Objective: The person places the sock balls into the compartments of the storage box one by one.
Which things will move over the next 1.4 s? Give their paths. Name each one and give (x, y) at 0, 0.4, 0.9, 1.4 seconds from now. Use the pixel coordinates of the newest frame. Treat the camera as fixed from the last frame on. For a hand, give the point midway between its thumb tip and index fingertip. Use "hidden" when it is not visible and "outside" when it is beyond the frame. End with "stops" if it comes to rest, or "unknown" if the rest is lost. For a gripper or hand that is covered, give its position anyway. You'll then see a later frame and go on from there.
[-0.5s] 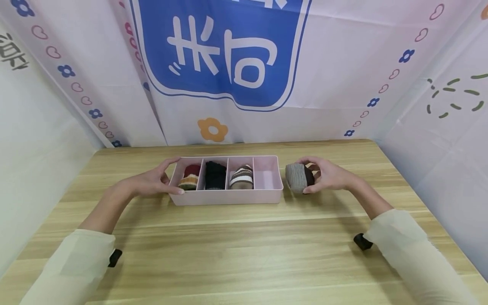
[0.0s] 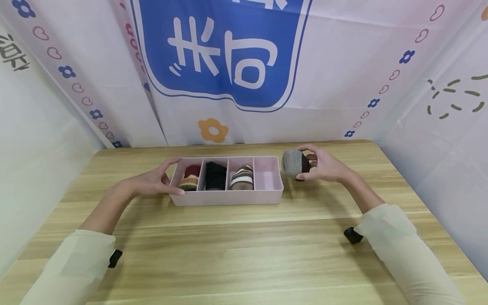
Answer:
gray and brown sock ball: (296, 164) (289, 159) (276, 163) (269, 167)
right hand: (289, 164) (283, 159) (270, 162) (262, 166)

